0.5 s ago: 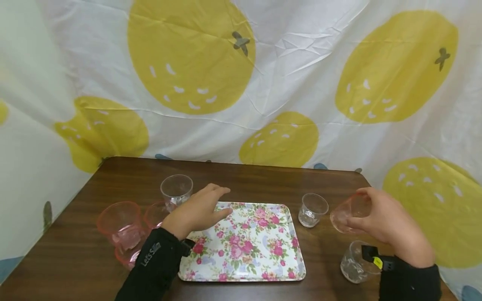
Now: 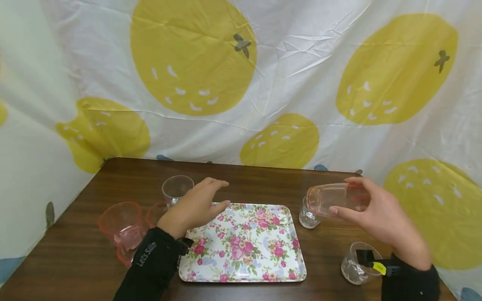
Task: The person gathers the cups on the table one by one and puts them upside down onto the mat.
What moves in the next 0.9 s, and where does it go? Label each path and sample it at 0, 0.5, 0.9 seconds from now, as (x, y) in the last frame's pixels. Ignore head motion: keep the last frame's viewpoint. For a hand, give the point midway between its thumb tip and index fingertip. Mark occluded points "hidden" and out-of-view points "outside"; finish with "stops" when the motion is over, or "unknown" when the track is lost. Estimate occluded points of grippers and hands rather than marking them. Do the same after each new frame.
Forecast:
pink translucent cup: (336, 201) (315, 193) (293, 196)
left hand: (226, 190) (227, 183) (234, 179)
right hand: (327, 191) (313, 187) (293, 189)

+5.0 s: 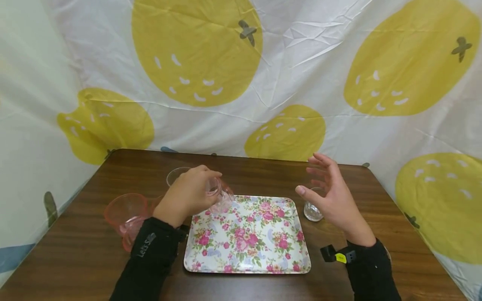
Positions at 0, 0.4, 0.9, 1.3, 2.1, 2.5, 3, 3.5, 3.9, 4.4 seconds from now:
pink translucent cup: (217, 195) (215, 201) stops
left hand: (219, 184) (218, 189) (218, 191) (220, 190) (220, 190) (221, 188) (211, 169) (199, 170) (198, 173) (198, 177)

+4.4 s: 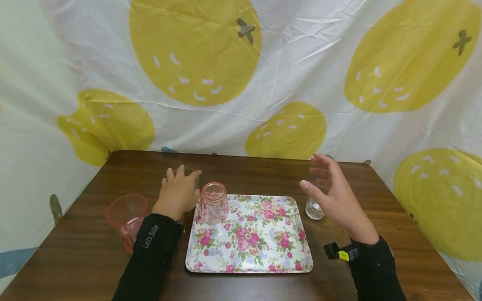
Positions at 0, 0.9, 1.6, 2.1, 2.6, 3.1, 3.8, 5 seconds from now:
clear faceted glass: (188, 184) (186, 185) (186, 184) (186, 184) (185, 179) (187, 173) (191, 167) (207, 156)
left hand: (200, 177) (196, 178) (195, 181) (195, 181) (193, 177) (194, 171) (197, 164) (204, 150)

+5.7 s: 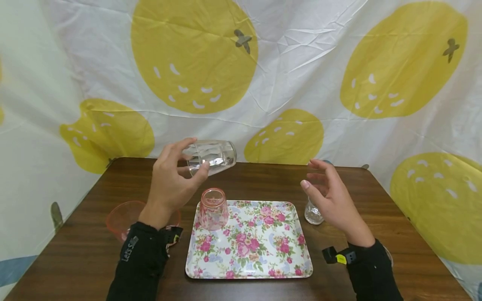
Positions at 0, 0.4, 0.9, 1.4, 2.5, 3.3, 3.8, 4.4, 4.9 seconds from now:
clear faceted glass: (212, 158) (213, 158) (216, 160) (218, 162) (228, 167) (237, 172) (240, 171) (246, 174) (248, 176)
left hand: (201, 153) (201, 152) (202, 151) (203, 151) (211, 155) (219, 160) (223, 158) (229, 161) (231, 162)
right hand: (299, 170) (299, 170) (298, 170) (294, 171) (280, 167) (274, 170) (269, 167) stops

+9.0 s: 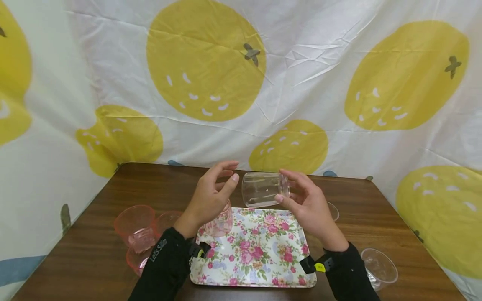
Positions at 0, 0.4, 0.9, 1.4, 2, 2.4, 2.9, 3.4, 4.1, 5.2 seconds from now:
clear faceted glass: (264, 190) (262, 193) (262, 201) (259, 206) (258, 210) (258, 211) (255, 216) (252, 219) stops
right hand: (272, 181) (267, 184) (264, 190) (259, 195) (255, 197) (254, 200) (250, 205) (247, 206) (245, 208) (240, 206)

